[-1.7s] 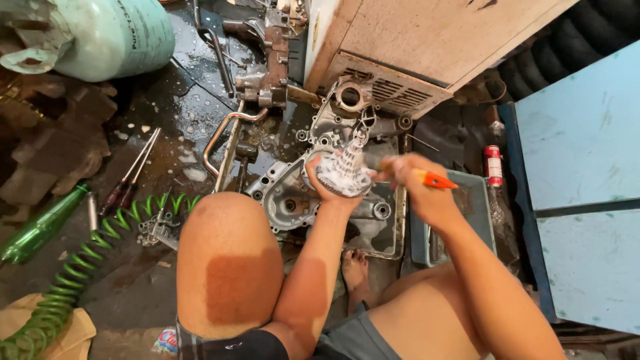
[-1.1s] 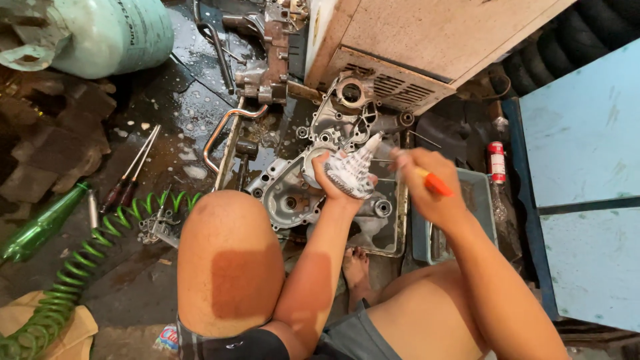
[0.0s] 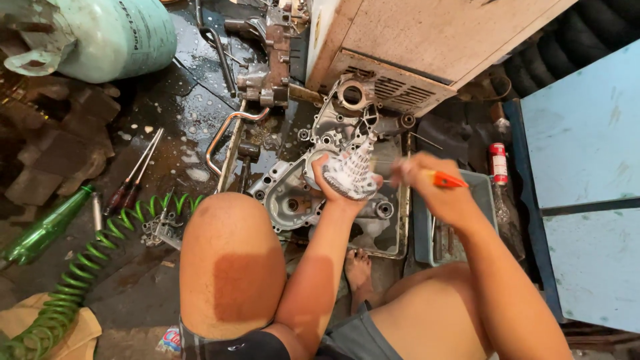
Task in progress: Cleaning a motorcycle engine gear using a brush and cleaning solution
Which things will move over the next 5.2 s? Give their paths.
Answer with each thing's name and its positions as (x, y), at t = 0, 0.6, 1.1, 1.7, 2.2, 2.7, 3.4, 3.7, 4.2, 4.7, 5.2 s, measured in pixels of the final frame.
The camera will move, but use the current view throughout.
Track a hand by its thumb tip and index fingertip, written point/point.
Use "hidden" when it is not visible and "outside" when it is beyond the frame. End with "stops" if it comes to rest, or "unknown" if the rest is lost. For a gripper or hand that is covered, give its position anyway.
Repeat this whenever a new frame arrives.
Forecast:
soapy metal gear shaft assembly: (353, 171) (353, 172) (353, 172) (342, 177) (353, 191) (389, 199) (382, 194) (378, 185) (344, 176) (321, 161) (328, 160)
orange-handled paintbrush: (425, 177) (424, 181) (423, 183) (417, 159) (398, 164) (426, 165) (422, 167) (421, 150) (414, 134) (371, 162) (382, 158)
left hand: (323, 149)/(344, 152) (324, 150)/(346, 155) (327, 153)/(342, 158) (309, 157)/(335, 155) (314, 168)/(340, 162) (359, 168)/(402, 173) (343, 167)/(379, 156) (346, 161)/(372, 151) (317, 161)/(331, 159) (292, 155)/(299, 156) (310, 155)/(308, 148)
right hand: (400, 170)/(394, 183) (405, 174)/(392, 183) (397, 175)/(383, 182) (400, 163)/(392, 164) (379, 158)/(390, 171) (406, 164)/(420, 175) (402, 168)/(419, 177) (398, 149)/(411, 159) (406, 122)/(396, 108) (352, 153)/(362, 159) (368, 145)/(374, 158)

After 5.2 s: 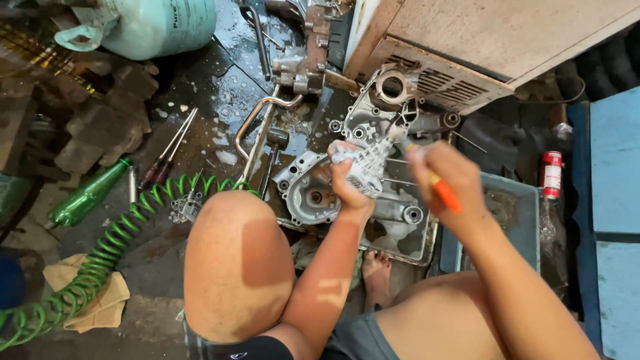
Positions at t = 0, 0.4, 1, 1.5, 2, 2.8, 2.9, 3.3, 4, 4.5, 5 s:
soapy metal gear shaft assembly: (365, 166) (377, 166) (382, 169) (376, 174) (378, 173) (380, 176) (378, 176) (378, 175) (382, 176) (378, 175) (376, 173)
orange-handled paintbrush: (428, 174) (421, 188) (453, 186) (458, 187) (462, 189) (465, 198) (448, 207) (455, 198) (461, 190) (462, 198) (457, 203)
left hand: (345, 159)/(344, 151) (359, 165)/(355, 156) (351, 148)/(372, 150) (344, 152)/(369, 154) (343, 148)/(370, 153) (352, 150)/(370, 155) (354, 154)/(371, 158) (348, 149)/(370, 154) (352, 150)/(371, 156) (345, 151)/(371, 155) (345, 153)/(368, 155)
right hand: (414, 158)/(418, 173) (403, 180)/(408, 193) (435, 172)/(436, 189) (439, 169)/(433, 189) (438, 174)/(436, 193) (433, 182)/(428, 205) (422, 197)/(420, 215) (431, 183)/(427, 200) (438, 171)/(431, 196) (434, 183)/(432, 203) (429, 190)/(427, 203)

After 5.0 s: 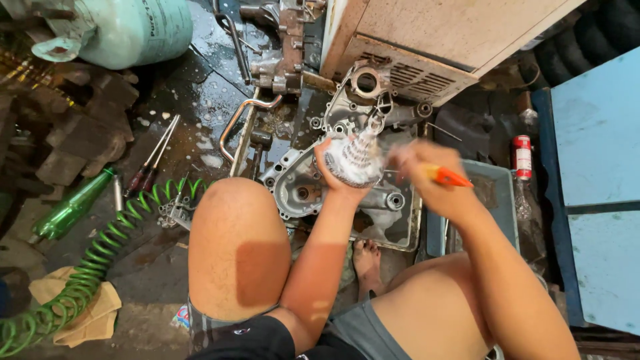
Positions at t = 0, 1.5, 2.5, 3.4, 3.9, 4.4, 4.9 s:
soapy metal gear shaft assembly: (356, 157) (358, 158) (279, 92) (294, 97) (299, 99) stops
orange-handled paintbrush: (427, 170) (426, 169) (362, 87) (362, 114) (363, 128) (355, 143) (358, 140)
left hand: (325, 140)/(347, 141) (329, 138)/(348, 141) (239, 70)/(259, 82) (269, 68)/(285, 77) (271, 72)/(284, 73) (273, 75)/(284, 77) (276, 82)/(283, 79)
right hand: (401, 160)/(400, 173) (403, 156)/(396, 172) (347, 83)/(340, 78) (344, 106)/(337, 109) (336, 125)/(337, 126) (337, 141)/(344, 149) (343, 135)/(345, 146)

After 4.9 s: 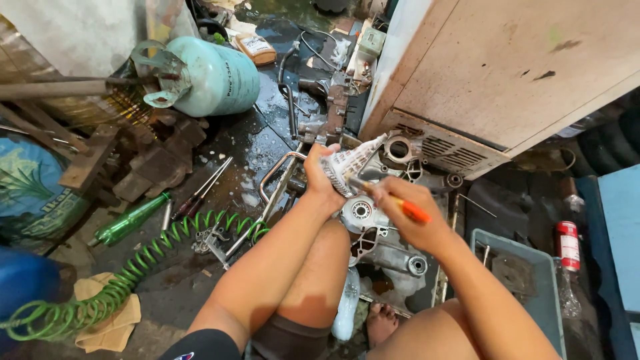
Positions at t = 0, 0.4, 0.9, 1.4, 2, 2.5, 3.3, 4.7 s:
soapy metal gear shaft assembly: (349, 164) (355, 163) (362, 173) (362, 173) (360, 178) (357, 179) (357, 170) (337, 159)
orange-handled paintbrush: (390, 200) (409, 175) (411, 156) (407, 156) (383, 156) (385, 163) (406, 179) (410, 180)
left hand: (330, 149)/(335, 147) (341, 152)/(335, 138) (350, 159)/(345, 150) (348, 157)/(347, 162) (349, 158)/(348, 163) (347, 157)/(353, 165) (336, 147)/(347, 157) (305, 135)/(338, 142)
right hand: (378, 194)/(379, 203) (397, 166)/(397, 180) (401, 151)/(416, 163) (393, 147)/(407, 164) (374, 151)/(383, 161) (374, 157)/(382, 173) (388, 176)/(395, 180) (393, 169)/(385, 191)

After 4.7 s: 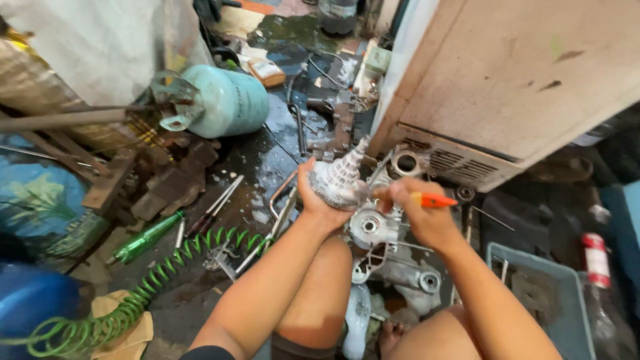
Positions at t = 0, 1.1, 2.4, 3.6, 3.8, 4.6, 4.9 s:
soapy metal gear shaft assembly: (339, 179) (348, 183) (371, 195) (432, 226) (432, 224) (403, 224) (394, 221)
orange-handled paintbrush: (408, 198) (403, 210) (425, 180) (450, 197) (458, 205) (426, 207) (425, 206)
left hand: (308, 157)/(340, 162) (322, 160)/(336, 178) (351, 169)/(367, 173) (418, 200)/(419, 207) (401, 182)/(421, 197) (369, 197)/(411, 189) (366, 207)/(393, 193)
right hand: (391, 188)/(384, 210) (381, 202)/(375, 219) (408, 174)/(410, 192) (443, 199)/(460, 204) (455, 200)/(473, 209) (419, 196)/(435, 208) (416, 196)/(431, 211)

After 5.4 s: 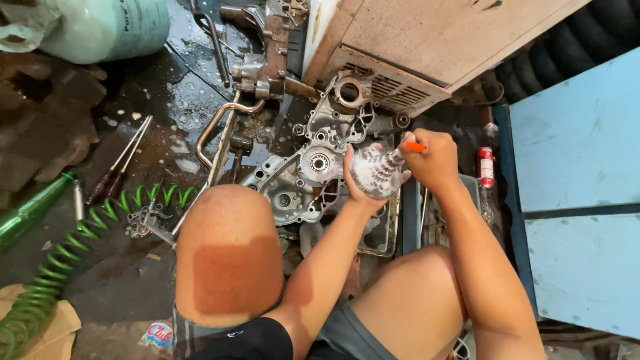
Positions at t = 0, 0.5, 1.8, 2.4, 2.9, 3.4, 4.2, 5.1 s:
soapy metal gear shaft assembly: (378, 169) (373, 166) (364, 167) (375, 182) (365, 173) stops
orange-handled paintbrush: (415, 147) (470, 176) (424, 180) (399, 151) (433, 181) (442, 177) (433, 190) (446, 170)
left hand: (344, 147)/(377, 147) (346, 140)/(361, 150) (334, 139)/(346, 150) (354, 156)/(364, 166) (332, 143)/(356, 155) (325, 139)/(361, 144) (326, 145)/(367, 146) (328, 146)/(369, 149)
right hand: (407, 135)/(418, 154) (474, 165)/(459, 173) (410, 174)/(405, 186) (395, 139)/(407, 164) (421, 177)/(416, 192) (433, 169)/(419, 176) (422, 181)/(415, 202) (437, 163)/(420, 169)

